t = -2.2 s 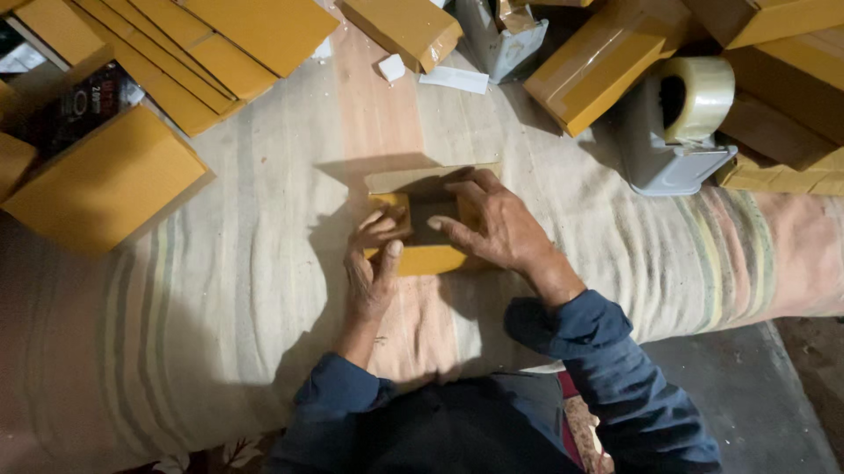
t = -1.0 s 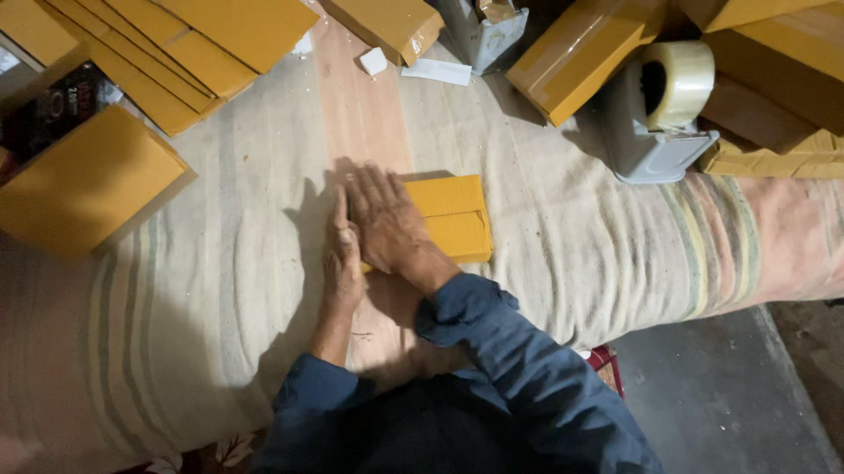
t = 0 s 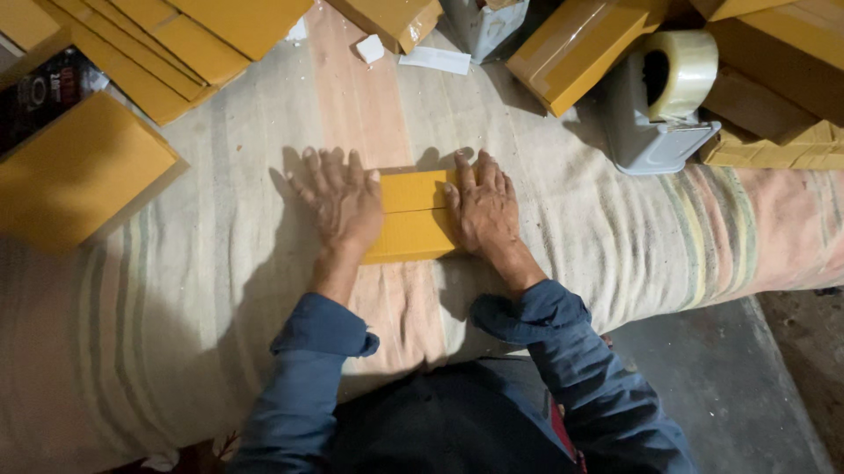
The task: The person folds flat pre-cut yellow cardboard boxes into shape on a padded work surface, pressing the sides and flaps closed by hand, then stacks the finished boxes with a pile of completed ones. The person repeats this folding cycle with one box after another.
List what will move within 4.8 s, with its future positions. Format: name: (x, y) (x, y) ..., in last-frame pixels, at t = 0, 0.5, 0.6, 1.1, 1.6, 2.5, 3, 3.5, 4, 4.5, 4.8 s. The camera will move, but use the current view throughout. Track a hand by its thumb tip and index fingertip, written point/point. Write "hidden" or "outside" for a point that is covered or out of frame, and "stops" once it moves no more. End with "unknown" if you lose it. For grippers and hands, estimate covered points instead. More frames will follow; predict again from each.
left hand: (373, 172)/(351, 148) (381, 167)/(358, 145) (380, 167)/(356, 143) (407, 174)/(391, 175) (393, 170)/(382, 174) (382, 163)/(373, 168) (393, 170)/(384, 174) (393, 168)/(384, 176) (407, 167)/(396, 174) (425, 173)/(415, 167) (388, 168)/(377, 172)
right hand: (449, 187)/(464, 151) (452, 186)/(466, 151) (451, 184)/(465, 149) (420, 178)/(440, 150) (425, 172)/(444, 142) (394, 173)/(413, 157) (436, 174)/(448, 168) (442, 169)/(452, 170) (432, 171)/(442, 172) (439, 172)/(451, 169) (439, 167)/(450, 168)

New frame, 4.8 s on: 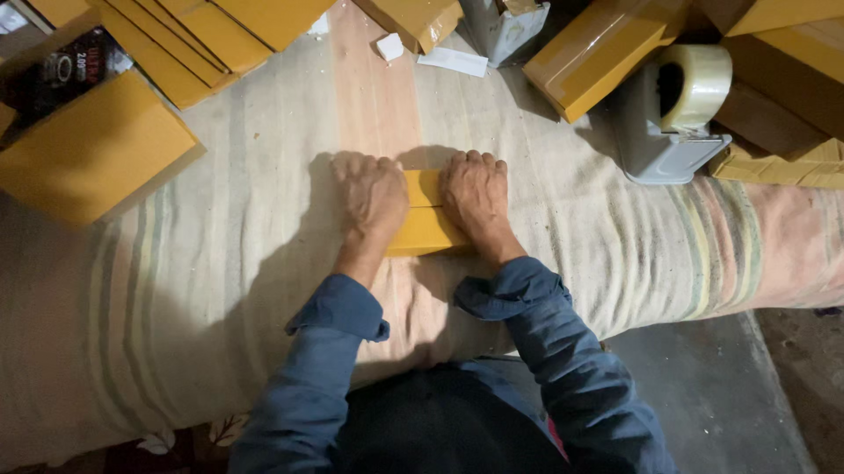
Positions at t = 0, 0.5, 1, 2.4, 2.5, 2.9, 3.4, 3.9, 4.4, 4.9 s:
left hand: (399, 166)/(387, 169) (387, 164)/(377, 169) (421, 171)/(407, 159) (409, 266)/(404, 187) (409, 265)/(404, 186) (417, 264)/(416, 185) (425, 206)/(410, 166) (421, 193)/(408, 158) (419, 191)/(405, 162) (412, 193)/(404, 162)
right hand: (449, 167)/(460, 170) (448, 169)/(459, 170) (451, 164)/(460, 167) (449, 265)/(455, 176) (457, 263)/(468, 174) (441, 260)/(445, 178) (442, 206)/(463, 166) (439, 198)/(460, 159) (434, 194)/(459, 164) (448, 189)/(457, 160)

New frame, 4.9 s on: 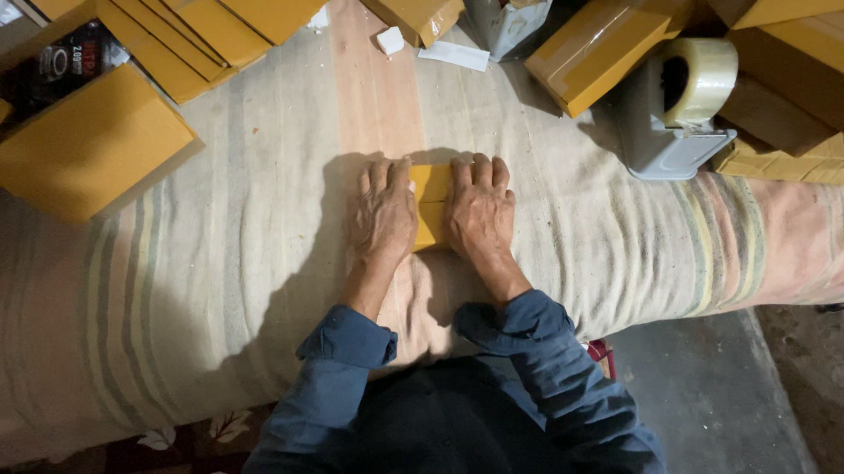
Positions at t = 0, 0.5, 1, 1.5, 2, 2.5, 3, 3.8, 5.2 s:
left hand: (412, 189)/(405, 158) (421, 181)/(403, 157) (417, 191)/(402, 165) (418, 184)/(404, 157) (411, 188)/(405, 156) (415, 186)/(404, 160) (413, 174)/(392, 161) (423, 185)/(391, 143) (425, 183)/(403, 163)
right hand: (449, 185)/(458, 156) (443, 187)/(458, 158) (437, 193)/(461, 164) (450, 189)/(460, 157) (456, 192)/(459, 157) (435, 191)/(457, 158) (405, 202)/(403, 157) (393, 216)/(397, 158) (466, 180)/(480, 153)

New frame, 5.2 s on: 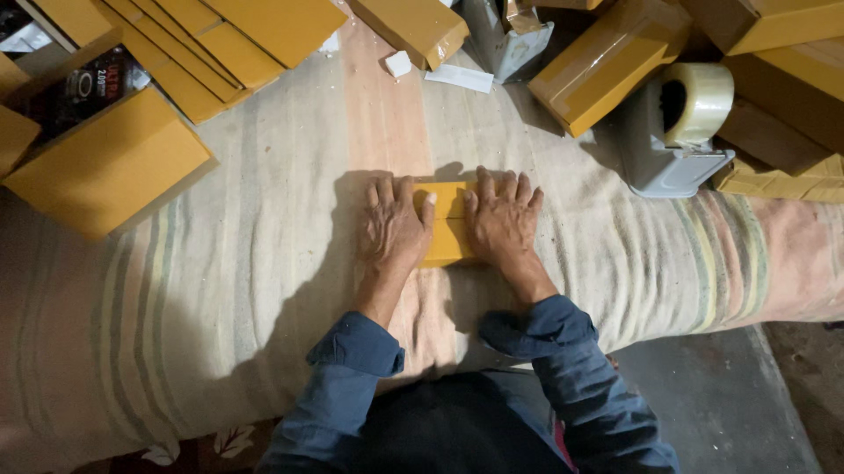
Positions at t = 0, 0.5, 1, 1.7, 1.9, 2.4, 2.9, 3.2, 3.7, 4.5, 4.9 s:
yellow cardboard box: (442, 222) (437, 222) (436, 224) (435, 224) (435, 223) (436, 222) (435, 222) (436, 221) (427, 226) outside outside
left hand: (431, 199)/(409, 180) (464, 185)/(451, 184) (407, 193)/(399, 186) (441, 233)/(419, 195) (431, 231)/(416, 196) (438, 261)/(420, 207) (423, 260)/(398, 208) (405, 231)/(399, 208) (377, 222)/(347, 200) outside (287, 133)/(293, 127)
right hand: (471, 196)/(484, 170) (467, 196)/(481, 177) (459, 197)/(477, 169) (447, 217)/(474, 176) (437, 224)/(459, 183) (433, 275)/(439, 206) (446, 256)/(466, 200) (478, 222)/(503, 189) (467, 220)/(487, 179) (500, 221)/(476, 207) (450, 276)/(456, 239)

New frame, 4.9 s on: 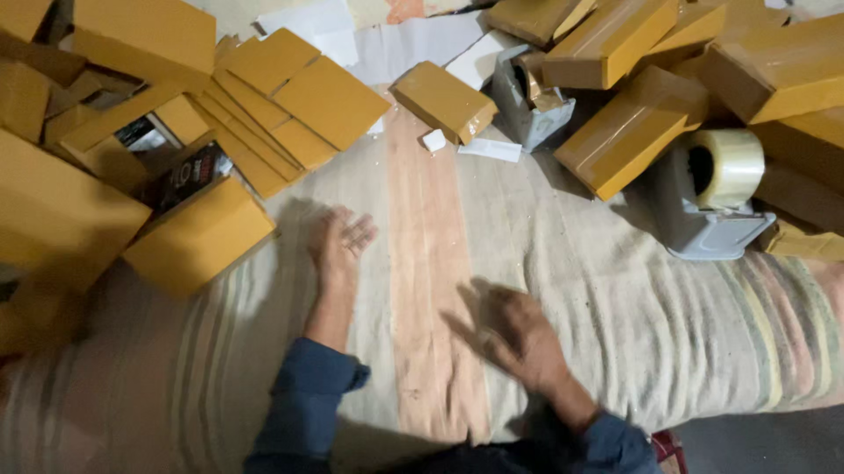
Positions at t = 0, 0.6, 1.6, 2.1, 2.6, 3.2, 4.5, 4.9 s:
yellow cardboard box: (311, 87) (308, 87) (393, 135) (402, 149) (407, 155) (455, 237) (460, 294) (463, 290)
stack of flat yellow cardboard boxes: (274, 116) (280, 103) (367, 144) (378, 156) stops
left hand: (338, 204)/(343, 197) (300, 137)/(309, 138) (406, 196)/(384, 196) (426, 191)/(439, 198) (450, 206)/(448, 203) (343, 262)/(343, 254) (418, 278)/(390, 248) (418, 285)/(393, 263)
right hand: (486, 337)/(491, 300) (479, 358)/(488, 320) (476, 350)/(482, 313) (476, 343)/(482, 310) (488, 335)/(489, 304) (545, 307)/(578, 274) (550, 247)/(554, 210) (492, 320)/(496, 299)

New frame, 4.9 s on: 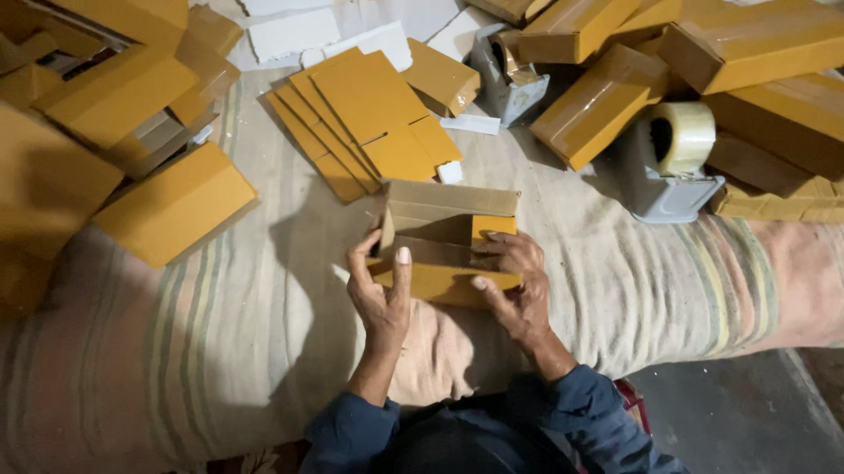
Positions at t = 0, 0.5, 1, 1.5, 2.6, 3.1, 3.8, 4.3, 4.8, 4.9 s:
left hand: (402, 251)/(377, 231) (407, 241)/(400, 229) (423, 235)/(409, 198) (420, 253)/(406, 223) (422, 208)/(412, 218) (429, 212)/(421, 205) (441, 201)/(432, 219) (434, 202)/(424, 222) (432, 202)/(424, 217) (436, 207)/(433, 214)
right hand: (473, 282)/(477, 264) (500, 244)/(502, 234) (500, 245)/(511, 196) (426, 241)/(434, 200) (442, 213)/(458, 221) (449, 208)/(463, 214) (452, 205)/(464, 215) (452, 204)/(465, 216) (457, 204)/(470, 214) (449, 210)/(460, 214)

